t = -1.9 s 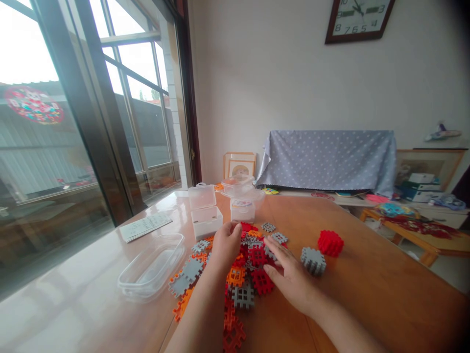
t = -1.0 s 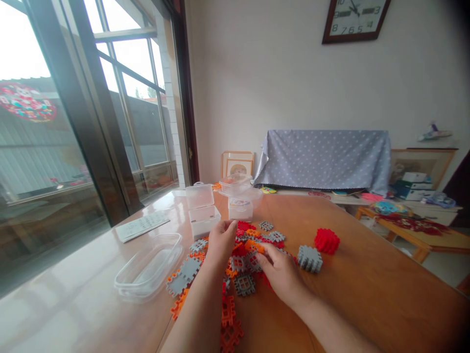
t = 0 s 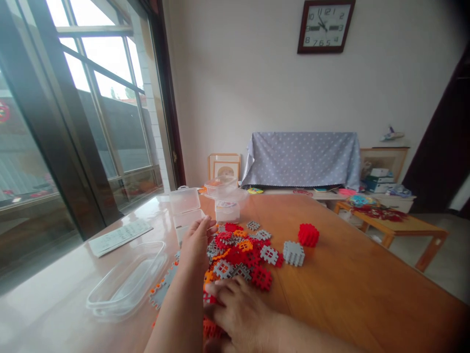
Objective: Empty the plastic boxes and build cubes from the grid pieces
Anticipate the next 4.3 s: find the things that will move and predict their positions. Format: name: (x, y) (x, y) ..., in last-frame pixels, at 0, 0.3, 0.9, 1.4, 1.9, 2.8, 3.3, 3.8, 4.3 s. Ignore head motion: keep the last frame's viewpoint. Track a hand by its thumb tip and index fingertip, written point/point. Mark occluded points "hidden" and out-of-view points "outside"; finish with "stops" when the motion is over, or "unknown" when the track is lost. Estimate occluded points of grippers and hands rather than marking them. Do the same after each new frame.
solid gray grid piece: hidden hidden hidden hidden (218, 288) (253, 246) (264, 248) (297, 242) (293, 245)
left hand: (212, 216)/(211, 220) (213, 217)/(212, 221) (216, 219)/(216, 224) (219, 220)/(218, 225) (221, 221)/(219, 225) (244, 227)/(244, 234) (263, 240)/(257, 246) (258, 235)/(256, 241) (258, 235)/(257, 241)
right hand: (210, 350)/(199, 312) (224, 292)/(214, 280) (251, 251)/(248, 234) (230, 296)/(221, 280) (240, 261)/(232, 245) (260, 239)/(254, 241) (261, 255)/(255, 233) (299, 250)/(294, 228) (296, 254)/(289, 230)

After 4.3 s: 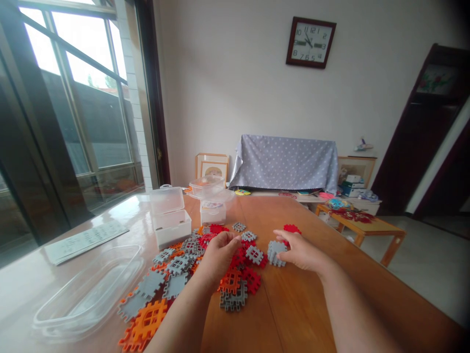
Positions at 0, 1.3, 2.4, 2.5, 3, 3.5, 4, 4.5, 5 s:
left hand: (243, 236)/(242, 243) (242, 237)/(239, 244) (218, 258)/(224, 254) (215, 255)/(220, 252) (224, 262)/(223, 237) (215, 245)/(216, 248) (220, 261)/(224, 246) (219, 240)/(219, 236) (218, 240)/(216, 236)
right hand: (280, 256)/(274, 232) (276, 250)/(273, 231) (252, 261)/(243, 260) (254, 257)/(247, 257) (243, 263)/(239, 256) (242, 262)/(238, 259) (243, 261)/(239, 256) (243, 259)/(239, 255) (249, 250)/(242, 244)

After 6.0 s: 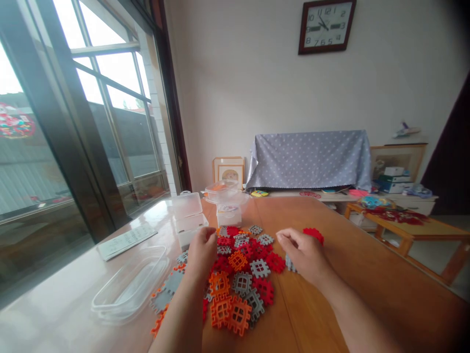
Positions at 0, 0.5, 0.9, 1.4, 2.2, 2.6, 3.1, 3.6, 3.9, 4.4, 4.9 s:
pile of red, orange and gray grid pieces: (228, 277) (224, 278) (223, 275) stops
solid gray grid piece: hidden hidden hidden hidden hidden (222, 238) (236, 242) (272, 237) (296, 243) (295, 251) (294, 251)
left hand: (216, 234)/(217, 232) (223, 237)/(219, 242) (212, 227)/(217, 233) (193, 231)/(200, 234) (196, 232)/(202, 236) (205, 229)/(210, 230) (232, 239)/(230, 243) (235, 232)/(235, 238) stops
right hand: (280, 237)/(277, 242) (245, 333)/(238, 271) (245, 314)/(237, 277) (241, 261)/(236, 251) (220, 239)/(220, 239) (224, 234)/(220, 235) (240, 248)/(237, 227) (276, 248)/(273, 231) (300, 251)/(298, 239) (298, 261)/(296, 244) (300, 262)/(295, 245)

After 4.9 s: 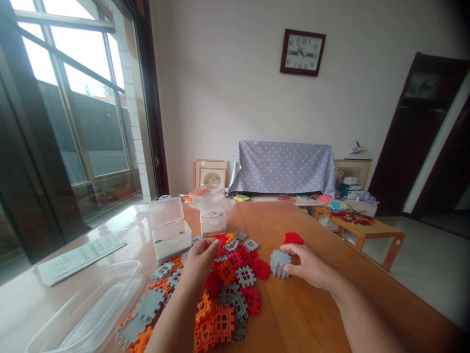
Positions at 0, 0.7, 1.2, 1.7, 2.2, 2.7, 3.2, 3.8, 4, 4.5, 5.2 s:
solid gray grid piece: hidden hidden hidden hidden hidden hidden hidden (201, 272) (215, 258) (226, 241) (215, 251)
left hand: (223, 240)/(221, 248) (194, 235)/(194, 239) (170, 242)/(174, 242) (170, 243)/(173, 244) (167, 245)/(167, 246) (167, 244)/(167, 245) (158, 243)/(159, 242) (160, 243)/(160, 242) stops
right hand: (286, 268)/(281, 250) (274, 258)/(270, 247) (204, 298)/(210, 255) (215, 254)/(214, 250) (192, 323)/(184, 279) (219, 254)/(218, 238) (183, 318)/(176, 278) (200, 284)/(199, 261) (215, 266)/(215, 249) (226, 250)/(227, 232) (185, 291)/(183, 277)

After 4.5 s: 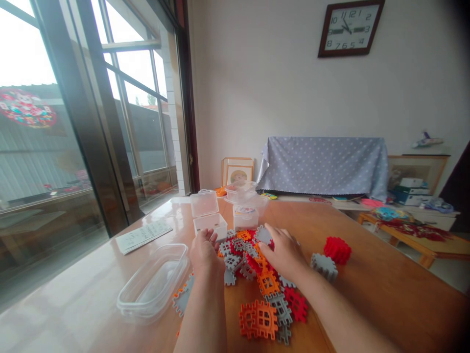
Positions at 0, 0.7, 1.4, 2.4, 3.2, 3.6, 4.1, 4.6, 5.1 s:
pile of red, orange and gray grid pieces: (245, 275) (244, 276) (243, 274) (263, 277) stops
solid gray grid piece: (263, 235) (255, 244) (244, 254) (302, 266) (328, 256) (328, 257) (327, 263) hidden hidden
left hand: (208, 229)/(206, 229) (206, 229)/(205, 229) (221, 226)/(221, 227) (297, 253)/(291, 254) (268, 234)/(264, 239) (263, 232)/(259, 238) (259, 246)/(259, 242) (253, 264)/(258, 256) (258, 241)/(259, 237)
right hand: (264, 244)/(264, 227) (229, 276)/(226, 263) (251, 252)/(251, 263) (312, 277)/(302, 253) (336, 266)/(330, 251) (336, 259)/(333, 250) (324, 263)/(316, 257) (323, 265)/(314, 263) (323, 265)/(313, 262)

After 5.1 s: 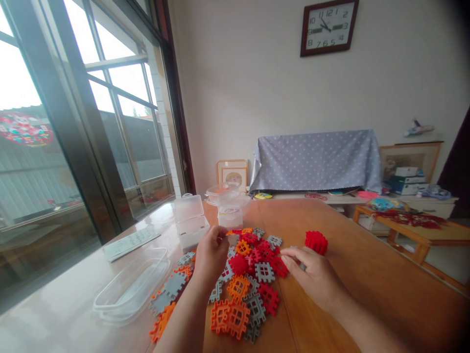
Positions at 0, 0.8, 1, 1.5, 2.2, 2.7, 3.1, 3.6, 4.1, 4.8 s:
solid gray grid piece: (232, 240) (276, 251) (285, 248) (299, 249) (298, 251) stops
left hand: (228, 240)/(229, 237) (270, 259)/(266, 259) (268, 256)/(268, 254) (258, 246)/(256, 244) (256, 244)/(255, 242) (255, 242)/(253, 242) (255, 242)/(253, 241) (254, 241)/(252, 242) (226, 233)/(227, 233) (245, 266)/(238, 245)
right hand: (286, 259)/(280, 257) (278, 268)/(280, 245) (291, 261)/(289, 242) (305, 259)/(303, 244) (306, 265)/(303, 249) (306, 265)/(303, 250) (306, 264)/(304, 251) (308, 264)/(303, 248) (304, 249)/(300, 244) (257, 328)/(249, 283)

